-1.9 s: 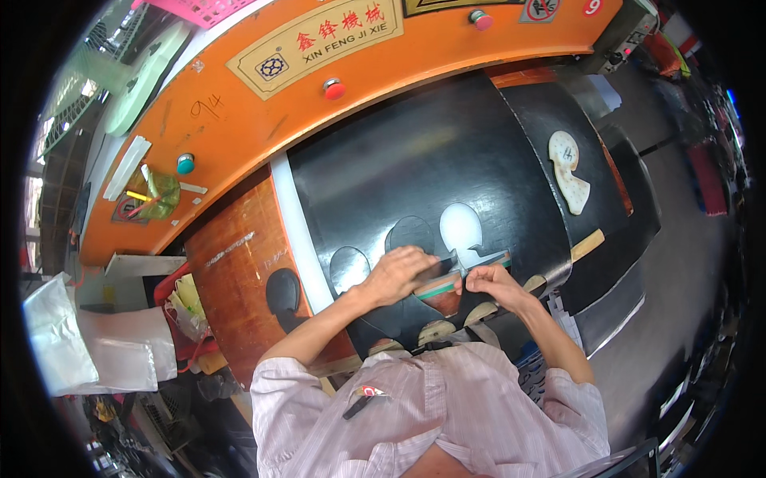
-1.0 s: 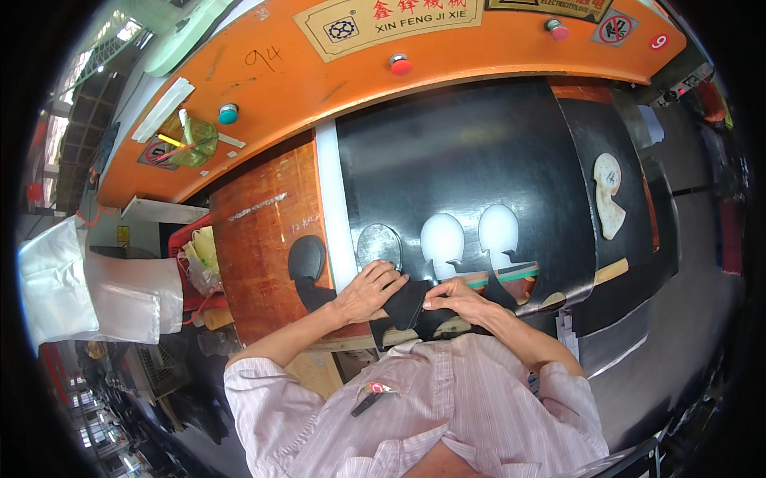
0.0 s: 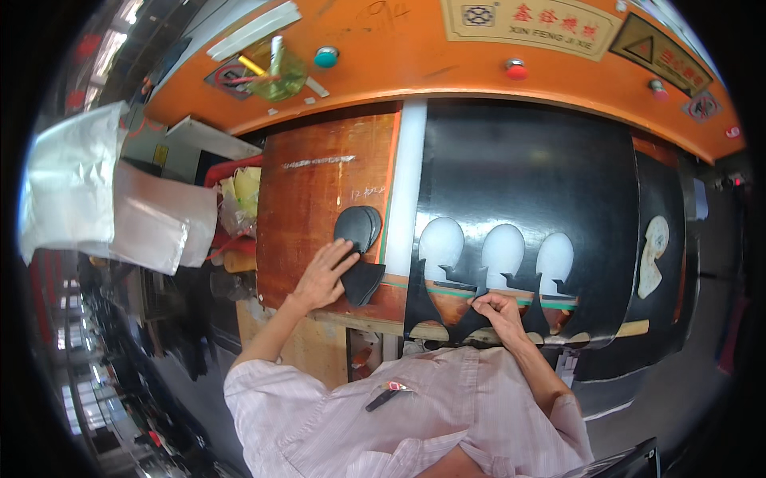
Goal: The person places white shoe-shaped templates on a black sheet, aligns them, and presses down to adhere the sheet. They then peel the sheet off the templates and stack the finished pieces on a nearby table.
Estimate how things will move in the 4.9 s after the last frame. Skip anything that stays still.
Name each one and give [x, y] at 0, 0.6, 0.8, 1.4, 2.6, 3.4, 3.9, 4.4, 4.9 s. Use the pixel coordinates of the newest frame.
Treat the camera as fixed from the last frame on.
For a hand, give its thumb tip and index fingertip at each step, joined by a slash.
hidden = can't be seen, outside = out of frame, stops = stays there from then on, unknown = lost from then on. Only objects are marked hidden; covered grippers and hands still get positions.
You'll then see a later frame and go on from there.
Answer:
large black sheet with cutouts: [521, 215] [521, 209] [523, 208] [527, 207] [621, 244] [644, 207] [520, 219] [538, 229] [533, 227]
black shoe-shaped cut piece: [356, 253] [360, 250] [360, 250] [357, 236] stops
left hand: [334, 280]/[355, 254] [373, 241]/[358, 201] [377, 245]/[355, 203] [384, 299]/[357, 273] [492, 189]/[474, 126] [658, 23]/outside [421, 302]/[416, 294] [452, 298]/[443, 283] [405, 219]/[392, 245]
right hand: [476, 304]/[471, 306] [480, 303]/[476, 305] [480, 304]/[477, 305] [480, 305]/[479, 308] [653, 397]/[659, 391] [677, 280]/[668, 277] [626, 277]/[625, 269] [649, 258]/[643, 261] [651, 230]/[648, 231]

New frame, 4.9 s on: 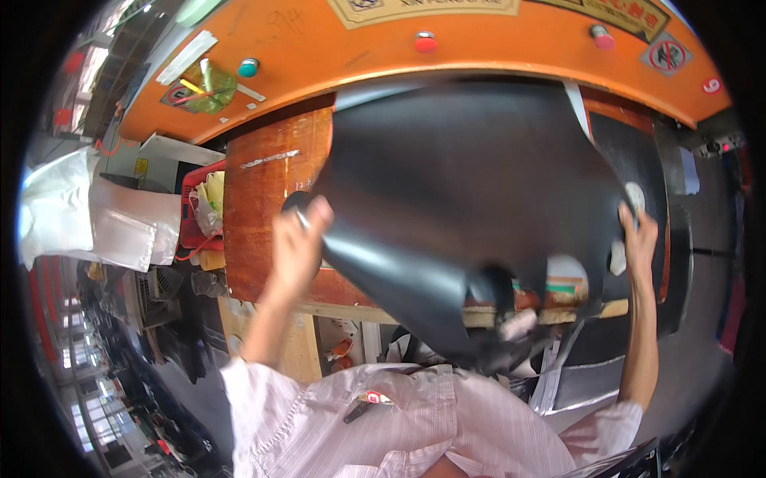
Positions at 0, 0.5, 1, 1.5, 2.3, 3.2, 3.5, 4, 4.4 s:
white shoe-shaped cutting die: [628, 225] [628, 225] [628, 225] [628, 225] [628, 225] [624, 207] [624, 203] [376, 158] [370, 146]
large black sheet with cutouts: [467, 209] [453, 184] [457, 172] [452, 204] [458, 196] [465, 192] [466, 185] stops
left hand: [327, 212]/[322, 237] [340, 217]/[321, 235] [395, 253]/[395, 254] [336, 262]/[330, 279] [327, 256]/[320, 259] [335, 262]/[333, 260] [341, 259]/[341, 267] [347, 268]/[348, 272] [347, 267]/[347, 271]
right hand: [622, 206]/[620, 208] [588, 203]/[585, 215] [595, 198]/[589, 206] [589, 208]/[586, 223] [581, 249]/[578, 258] [610, 235]/[632, 218] [611, 230]/[624, 211] [392, 206]/[394, 181] [374, 193]/[378, 167]

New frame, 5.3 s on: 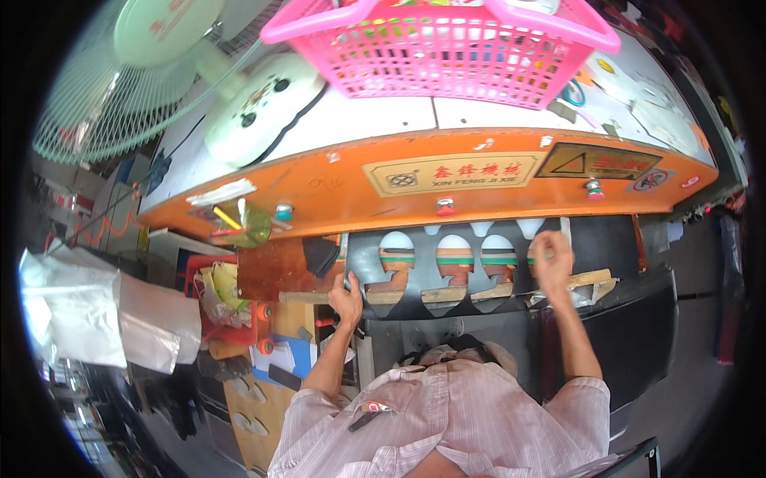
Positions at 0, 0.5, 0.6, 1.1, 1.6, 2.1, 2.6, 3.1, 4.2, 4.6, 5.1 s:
white shoe-shaped cutting die: hidden hidden hidden [387, 249] [392, 299] [481, 298] [468, 311] [468, 311] [522, 327] [503, 311] [399, 299]
large black sheet with cutouts: [443, 263] [441, 262] [444, 259] [452, 289] [453, 314] [448, 320] [443, 324] [443, 323] [457, 323] [456, 317] [463, 316]
black shoe-shaped cut piece: hidden hidden hidden hidden [378, 328] [378, 328] [419, 306] [373, 350] [322, 348] stops
wooden sliding press table with white cutting board: [443, 258] [444, 255] [446, 251] [446, 274] [442, 302] stops
left hand: [351, 272]/[350, 277] [349, 269]/[347, 275] [350, 269]/[348, 274] [357, 325]/[354, 322] [364, 325]/[355, 317] [377, 322]/[378, 322] [372, 327]/[368, 323] [368, 336]/[367, 327] [471, 390]/[465, 390] [466, 414]/[458, 421] [383, 395]/[375, 389]
right hand: [539, 238]/[540, 239] [473, 262]/[480, 268] [475, 260]/[481, 270] [471, 319]/[481, 310] [391, 337]/[404, 310] [444, 334]/[462, 310] [446, 314]/[450, 287] [430, 349]/[437, 327] [508, 346]/[524, 326] [495, 338]/[509, 313] [409, 329]/[414, 304]

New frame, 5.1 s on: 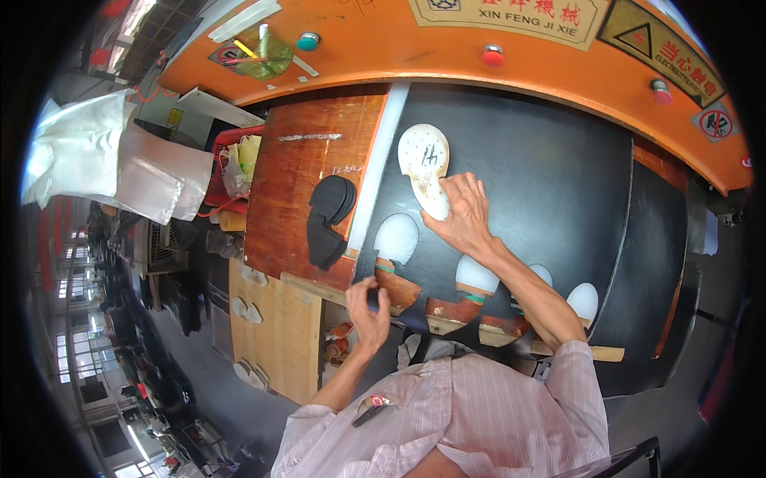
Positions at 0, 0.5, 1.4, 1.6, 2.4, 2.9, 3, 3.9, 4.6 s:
white shoe-shaped cutting die: [425, 170] [423, 165] [451, 105] [451, 105] [451, 105] [451, 105] [421, 146] [479, 162] [502, 114]
large black sheet with cutouts: [497, 215] [497, 201] [505, 164] [500, 157] [503, 160] [493, 186] [493, 186] [494, 185] [507, 147]
wooden sliding press table with white cutting board: [479, 215] [479, 215] [490, 169] [489, 160] [489, 157] [474, 188] [474, 188] [474, 188] [499, 142]
left hand: [381, 293]/[374, 283] [366, 279]/[365, 276] [381, 189]/[381, 190] [384, 164]/[385, 167] [384, 160]/[385, 166] [385, 191]/[379, 164] [400, 181]/[392, 153] [406, 253]/[408, 246] [427, 156]/[425, 159]
right hand: [430, 213]/[442, 184] [420, 203]/[433, 178] [643, 95]/[643, 105] [634, 122]/[635, 131] [528, 161]/[530, 182] [437, 197]/[468, 166] [414, 193]/[439, 160] [473, 200]/[489, 171] [628, 133]/[636, 132]

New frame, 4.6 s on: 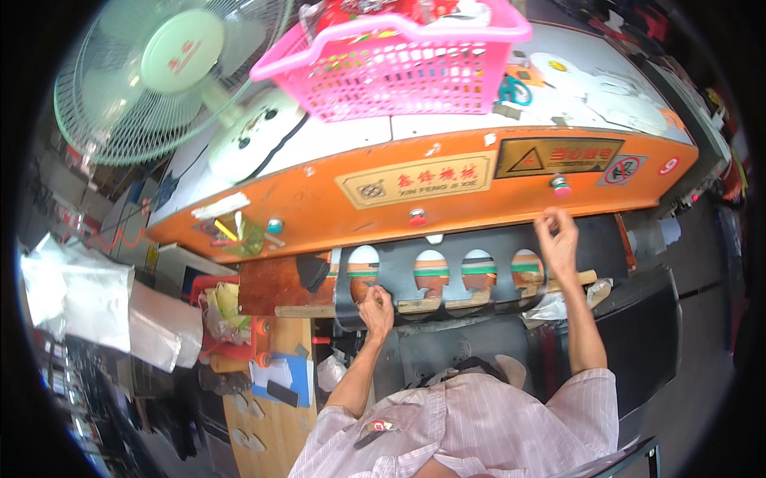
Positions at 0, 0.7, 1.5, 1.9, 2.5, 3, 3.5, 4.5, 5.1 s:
white shoe-shaped cutting die: [434, 238] [428, 260] [418, 289] [478, 295] [465, 257] [477, 233] [474, 249] [467, 282] [513, 284]
large black sheet with cutouts: [443, 269] [450, 268] [444, 307] [444, 307] [442, 295] [449, 270] [450, 265] [451, 301] [446, 308]
wooden sliding press table with white cutting board: [437, 265] [449, 264] [437, 311] [437, 311] [437, 295] [444, 266] [453, 256] [450, 300] [450, 300]
left hand: [382, 290]/[381, 292] [378, 283]/[378, 286] [399, 305]/[391, 282] [401, 325]/[394, 306] [385, 345]/[385, 344] [380, 286]/[380, 287] [375, 274]/[376, 276] [387, 375]/[385, 377] [382, 383]/[382, 387]
right hand: [536, 223]/[543, 219] [465, 291]/[468, 283] [421, 323]/[432, 295] [476, 333]/[487, 307] [467, 281]/[481, 261] [546, 213]/[548, 213] [539, 258]/[539, 264] [464, 316]/[477, 291] [510, 319]/[522, 296]

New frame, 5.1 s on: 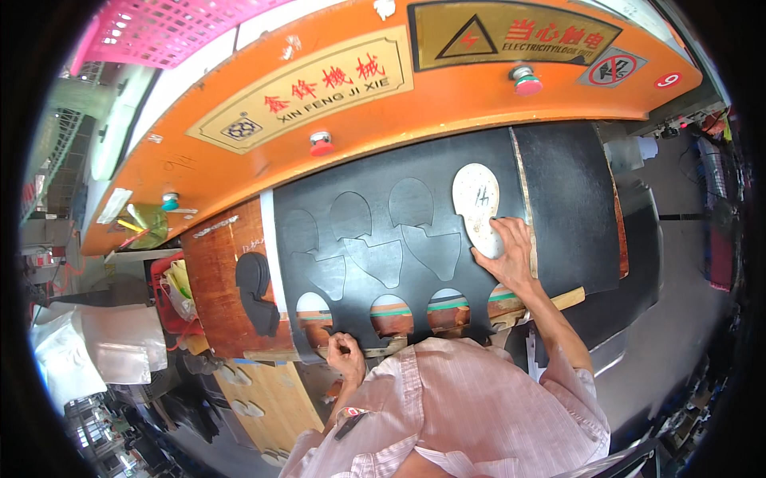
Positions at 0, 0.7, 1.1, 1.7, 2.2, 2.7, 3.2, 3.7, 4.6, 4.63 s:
white shoe-shaped cutting die: [478, 209] [481, 154] [481, 154] [481, 154] [474, 196] [548, 233] [565, 237] stops
large black sheet with cutouts: [401, 239] [390, 206] [385, 190] [387, 193] [391, 240] [406, 251] [406, 252] [405, 242] stops
black shoe-shaped cut piece: hidden hidden hidden hidden hidden [497, 274] [497, 274] [514, 292] [453, 303] [455, 303]
wooden sliding press table with white cutting board: [395, 239] [388, 198] [390, 180] [383, 182] [401, 235] stops
left hand: [345, 334]/[346, 338] [323, 237]/[324, 242] [311, 210]/[310, 214] [323, 223]/[321, 223] [394, 320]/[391, 306] [423, 332]/[416, 338] [416, 365]/[411, 363] [489, 289]/[509, 268] [416, 307]/[447, 282] [418, 307]/[448, 281]
right hand: [478, 250]/[491, 222] [496, 98]/[507, 99] [469, 188]/[478, 174] [466, 196]/[471, 194] [484, 240]/[504, 210] [543, 244]/[549, 226] [533, 284]/[536, 287] [517, 278]/[509, 284] [458, 311]/[454, 309] [458, 311]/[455, 309]

